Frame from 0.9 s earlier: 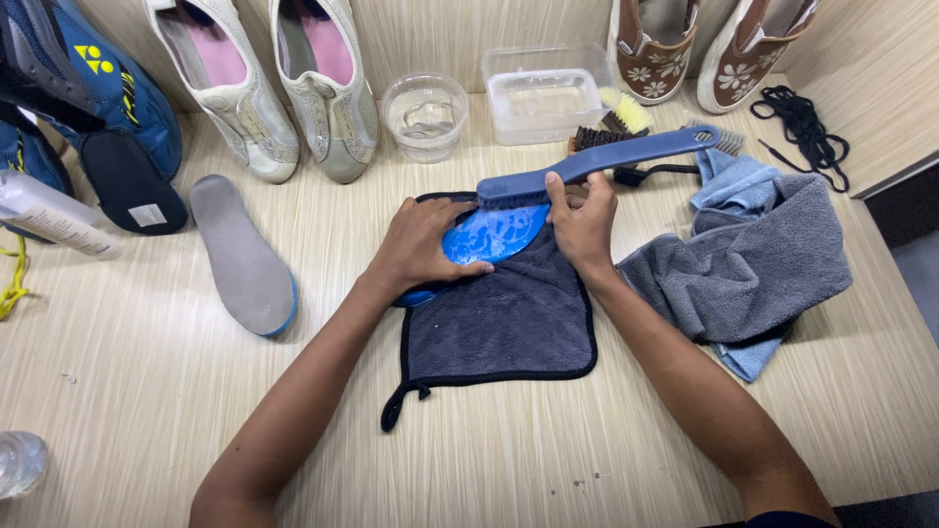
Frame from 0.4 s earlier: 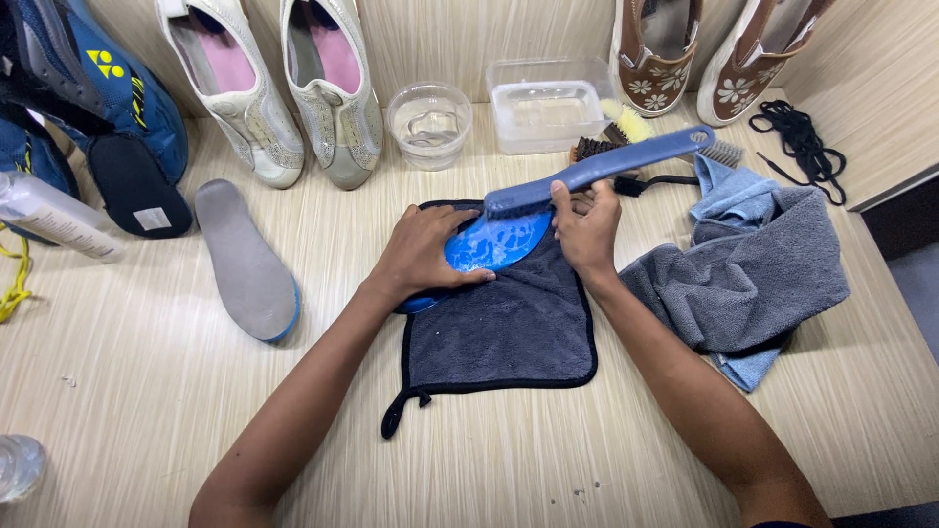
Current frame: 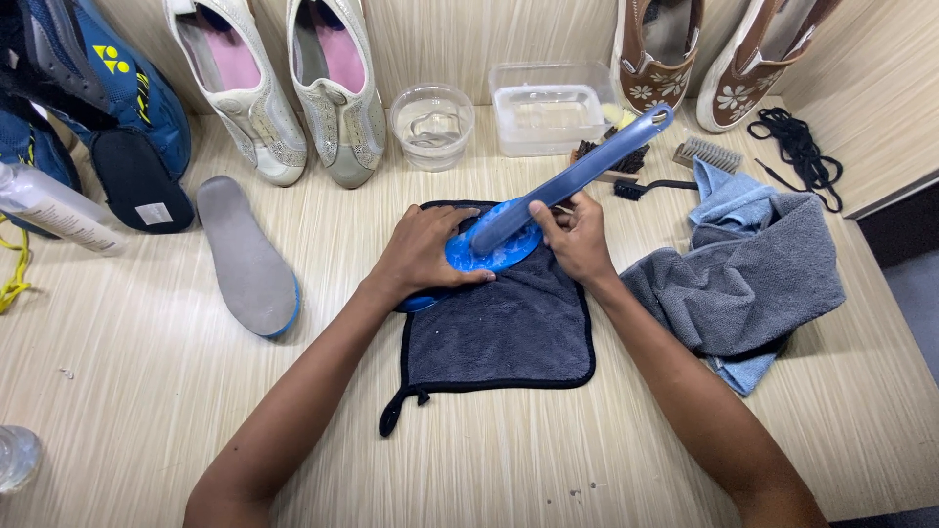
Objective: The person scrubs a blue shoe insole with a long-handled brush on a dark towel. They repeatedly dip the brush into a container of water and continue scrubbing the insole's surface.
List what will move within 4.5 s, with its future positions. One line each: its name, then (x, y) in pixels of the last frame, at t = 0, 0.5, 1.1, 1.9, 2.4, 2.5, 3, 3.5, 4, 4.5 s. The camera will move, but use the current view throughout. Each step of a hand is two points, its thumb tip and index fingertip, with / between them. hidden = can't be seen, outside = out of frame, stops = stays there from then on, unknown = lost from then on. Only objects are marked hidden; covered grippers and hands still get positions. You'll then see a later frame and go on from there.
blue long-handled brush: (575, 177) (594, 172) (579, 179) (615, 166) (612, 169) (604, 169) (602, 168) (607, 169) (587, 176) (573, 188)
left hand: (491, 280)/(477, 213) (491, 282)/(478, 212) (491, 282)/(478, 211) (490, 281)/(478, 216) (490, 281)/(479, 217) (490, 281)/(479, 217) (490, 280)/(478, 217) (489, 280)/(479, 217) (491, 282)/(478, 218) (488, 281)/(475, 191)
right hand: (536, 198)/(542, 200) (551, 190)/(556, 191) (542, 195)/(548, 197) (562, 184)/(563, 189) (573, 182)/(573, 190) (570, 184)/(570, 192) (566, 183)/(565, 190) (559, 186)/(561, 194) (540, 195)/(545, 202) (529, 202)/(535, 210)

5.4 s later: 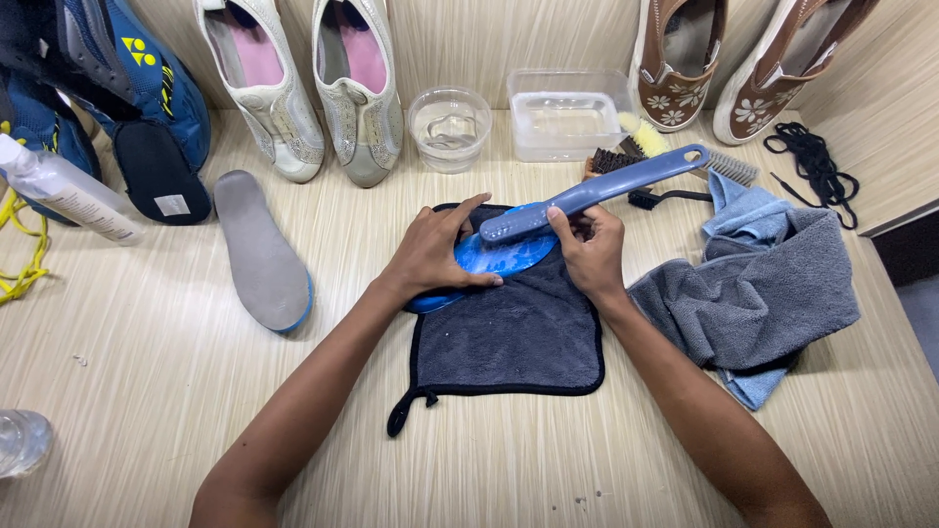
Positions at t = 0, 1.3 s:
blue long-handled brush: (594, 191) (649, 183)
left hand: (497, 285)/(488, 196) (472, 232)/(476, 196)
right hand: (538, 214)/(544, 234) (596, 190)/(585, 200)

